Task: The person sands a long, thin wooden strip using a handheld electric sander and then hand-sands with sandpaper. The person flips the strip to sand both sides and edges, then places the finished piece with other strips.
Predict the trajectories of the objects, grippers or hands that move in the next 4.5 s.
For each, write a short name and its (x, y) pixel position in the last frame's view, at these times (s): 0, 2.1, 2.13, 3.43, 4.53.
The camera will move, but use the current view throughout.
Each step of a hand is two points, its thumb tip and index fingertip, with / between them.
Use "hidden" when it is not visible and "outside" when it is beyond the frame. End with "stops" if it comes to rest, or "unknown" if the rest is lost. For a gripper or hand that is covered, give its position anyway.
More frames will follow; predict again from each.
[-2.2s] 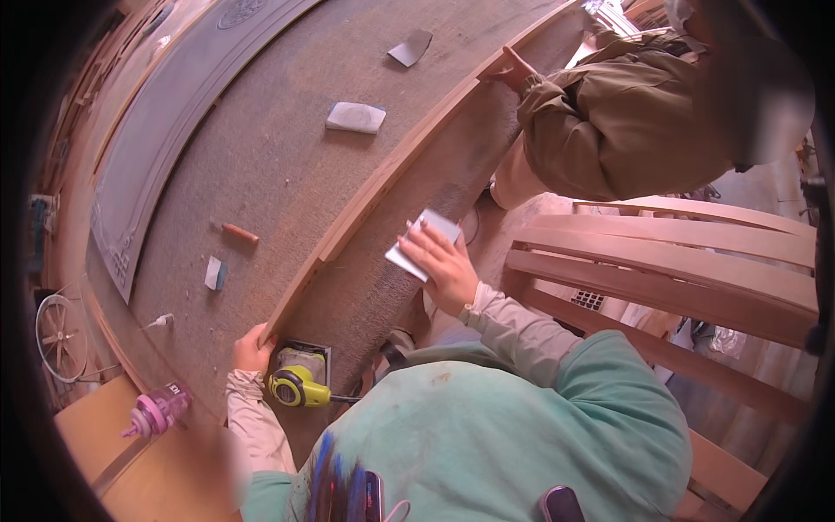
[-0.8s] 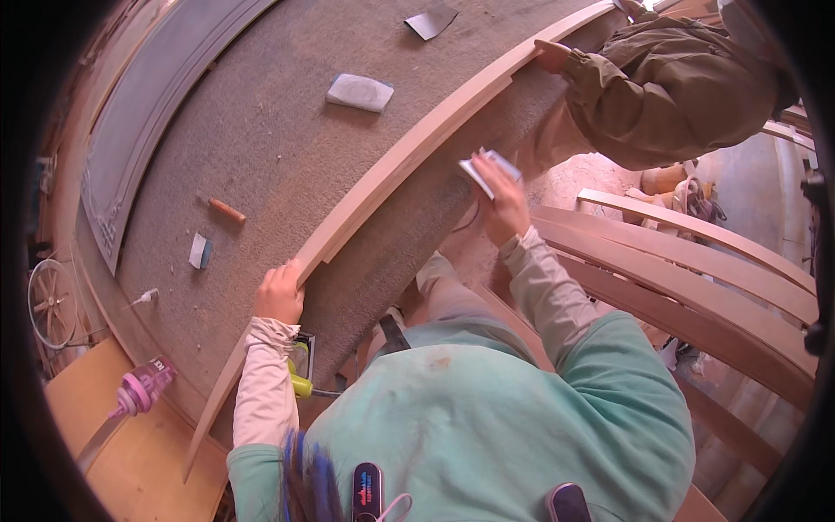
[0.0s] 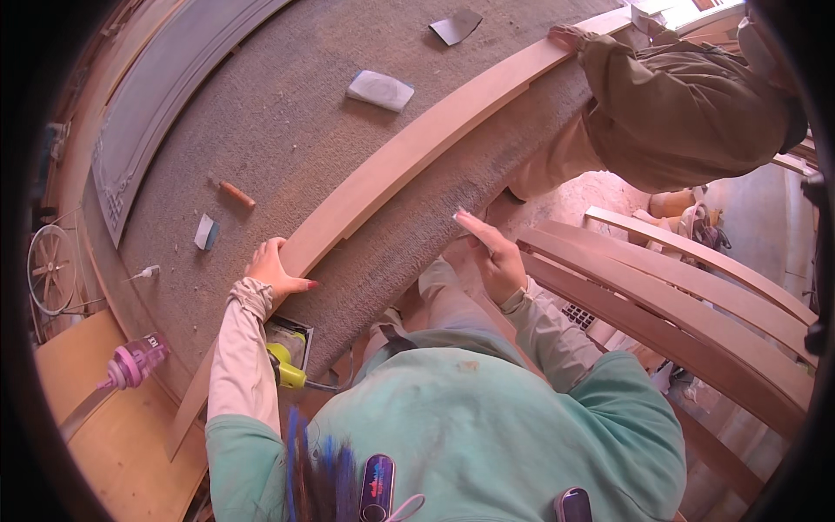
long thin wooden strip: (365, 191) (248, 287) (243, 293) (176, 366) (167, 416)
folded sandpaper sheet: (465, 218) (341, 188) (340, 187) (175, 358) (162, 420)
left hand: (308, 286)/(282, 239) (205, 368)/(180, 362) (205, 373)/(180, 370) (306, 490)/(303, 488) (167, 430)/(160, 434)
right hand: (466, 241)/(459, 218) (364, 201)/(316, 190) (364, 199)/(318, 188) (186, 357)/(165, 358) (166, 418)/(153, 417)

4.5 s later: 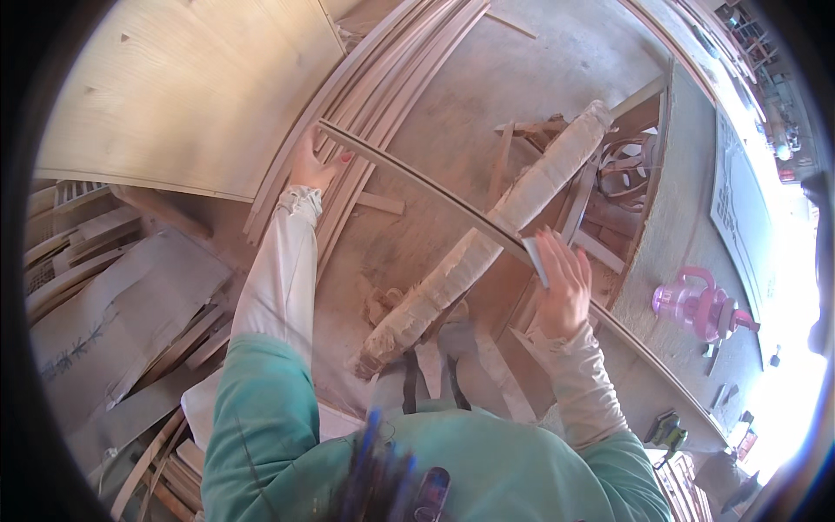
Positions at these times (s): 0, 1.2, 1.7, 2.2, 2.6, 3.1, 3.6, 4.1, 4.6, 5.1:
long thin wooden strip: (502, 239) (515, 225) (503, 230) (453, 194) (529, 255) (519, 256) (582, 308) (536, 276) (573, 303) (542, 283)
folded sandpaper sheet: (538, 260) (343, 141) (366, 162) (447, 206) (386, 170) (377, 173) (520, 256) (409, 188) (496, 247) (568, 305)
left hand: (346, 153)/(314, 124) (372, 158)/(364, 142) (366, 155)/(363, 143) (367, 157)/(359, 139) (367, 158)/(357, 139) (351, 157)/(341, 143) (351, 144)/(341, 137) (325, 133)/(326, 131) stops
right hand: (551, 277)/(543, 234) (350, 140)/(357, 124) (380, 165)/(378, 148) (458, 211)/(455, 184) (400, 171)/(397, 147) (392, 178)/(392, 159) (525, 262)/(529, 233) (434, 204)/(432, 181) (505, 256)/(505, 239) (576, 310)/(575, 287)

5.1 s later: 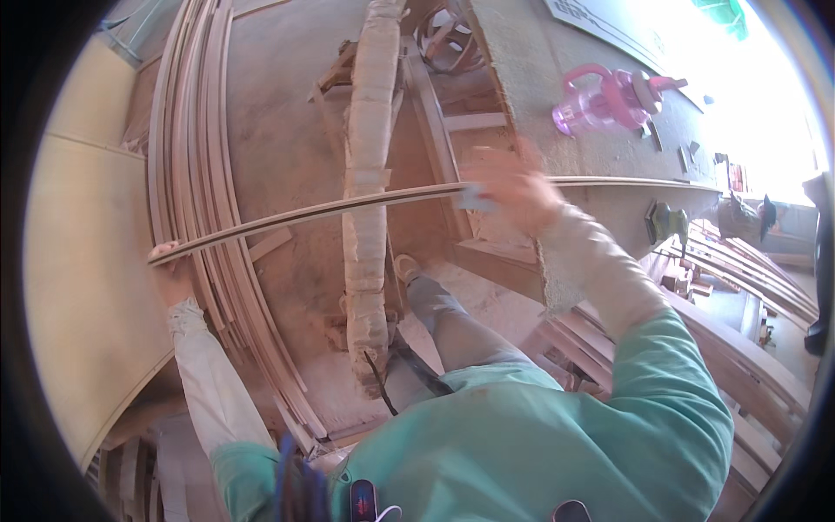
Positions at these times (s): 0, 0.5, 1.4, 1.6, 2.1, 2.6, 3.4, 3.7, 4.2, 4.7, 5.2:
long thin wooden strip: (444, 191) (460, 191) (513, 183) (475, 185) (534, 177) (568, 174) (523, 180) (480, 184) (477, 182) (372, 189) (332, 197)
folded sandpaper sheet: (475, 197) (527, 193) (540, 189) (509, 189) (585, 183) (537, 183) (588, 186) (537, 188) (358, 202) (408, 191) (363, 172)
left hand: (172, 250)/(168, 247) (174, 248)/(165, 244) (275, 231)/(238, 176) (293, 222)/(276, 208) (281, 217)/(263, 208) (266, 221)/(248, 213) (274, 219)/(255, 213) (273, 220)/(260, 211) (289, 214)/(282, 207) (307, 202)/(293, 201) (308, 202)/(287, 201)
right hand: (486, 196)/(467, 176) (522, 191)/(507, 165) (547, 189)/(539, 174) (520, 188)/(508, 171) (593, 185)/(581, 166) (545, 182)/(535, 174) (588, 187)/(573, 170) (552, 188)/(535, 168) (381, 200)/(358, 184) (410, 185)/(386, 162) (353, 181)/(367, 145)

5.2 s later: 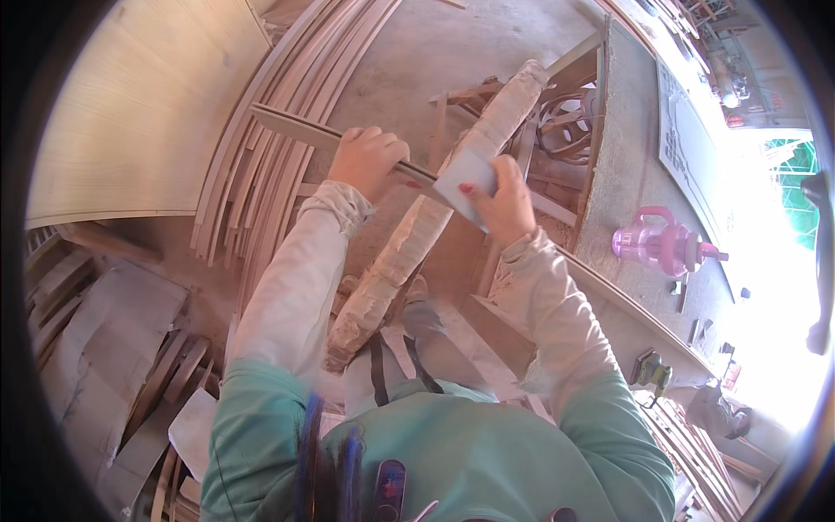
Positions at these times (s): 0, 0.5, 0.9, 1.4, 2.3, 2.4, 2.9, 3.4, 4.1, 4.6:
long thin wooden strip: (433, 187) (421, 182) (404, 177) (414, 176) (396, 163) (375, 156) (376, 159) (373, 161) (385, 167) (429, 184)
folded sandpaper sheet: (468, 185) (465, 193) (365, 123) (367, 134) (294, 98) (272, 91) (270, 90) (262, 110) (273, 113) (439, 176)
left hand: (410, 177)/(398, 164) (304, 129)/(272, 106) (302, 130)/(283, 110) (312, 133)/(289, 112) (322, 129)/(295, 109) (322, 131)/(296, 109) (321, 131)/(297, 112) (317, 130)/(294, 112) (314, 132)/(293, 115) (304, 134)/(287, 114)
right hand: (458, 186)/(484, 168) (455, 195)/(480, 184) (355, 137)/(378, 113) (365, 140)/(380, 136) (291, 103)/(302, 93) (273, 93)/(287, 84) (278, 95)/(288, 86) (283, 119)/(283, 114) (301, 128)/(294, 127) (447, 194)/(426, 186)

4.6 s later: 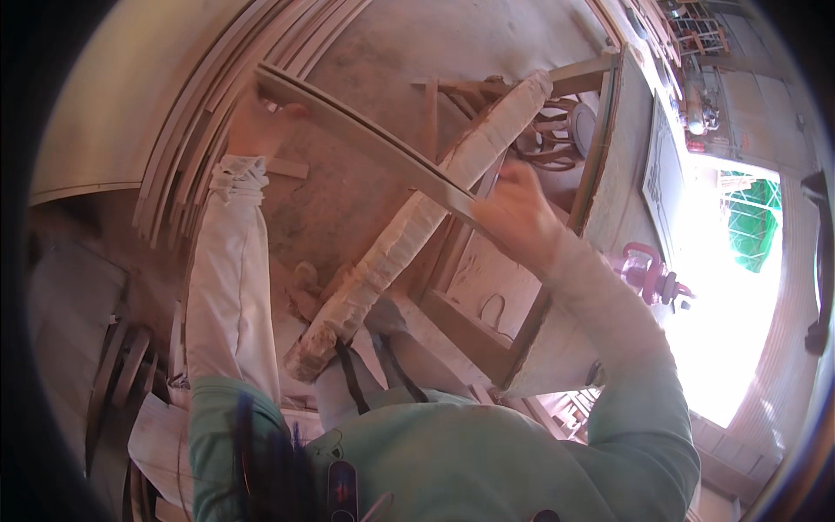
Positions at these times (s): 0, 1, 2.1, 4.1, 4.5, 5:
long thin wooden strip: (444, 192) (461, 219) (476, 229) (506, 257) (504, 250) (513, 244)
folded sandpaper sheet: (480, 198) (419, 144) (533, 238) (547, 270) (543, 274) (443, 200)
left hand: (302, 108)/(281, 77) (272, 103)/(254, 74) (272, 104)/(253, 77) (403, 178)/(407, 169) (410, 183)/(409, 169) (411, 178)/(414, 169)
right hand: (484, 218)/(467, 208) (432, 170)/(444, 156) (533, 249)/(542, 239) (561, 286)/(565, 278) (554, 284)/(550, 280) (471, 223)/(462, 224)

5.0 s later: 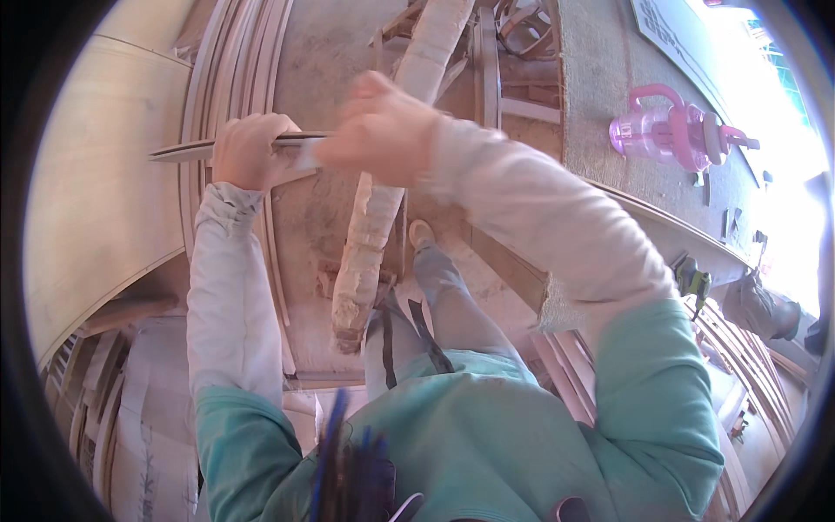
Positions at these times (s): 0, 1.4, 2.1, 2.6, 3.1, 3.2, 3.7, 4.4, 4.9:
long thin wooden strip: (457, 150) (491, 165) (591, 188) (582, 184) (552, 169) (569, 180) (533, 173) (601, 193) (577, 189)
folded sandpaper sheet: (311, 153) (523, 172) (622, 194) (583, 158) (525, 140) (576, 160) (554, 162) (495, 170) (611, 202)
left hand: (298, 147)/(291, 140) (390, 154)/(383, 137) (509, 168)/(506, 152) (468, 157)/(458, 142) (459, 155)/(448, 143) (459, 157)/(449, 148) (456, 161)/(448, 151) (467, 161)/(449, 150) (471, 166)/(455, 155)
right hand: (361, 155)/(348, 162) (559, 184)/(536, 181) (631, 202)/(632, 198) (591, 169)/(589, 152) (541, 153)/(531, 133) (585, 171)/(580, 153) (569, 169)/(571, 161) (523, 182)/(519, 184) (621, 205)/(608, 204)

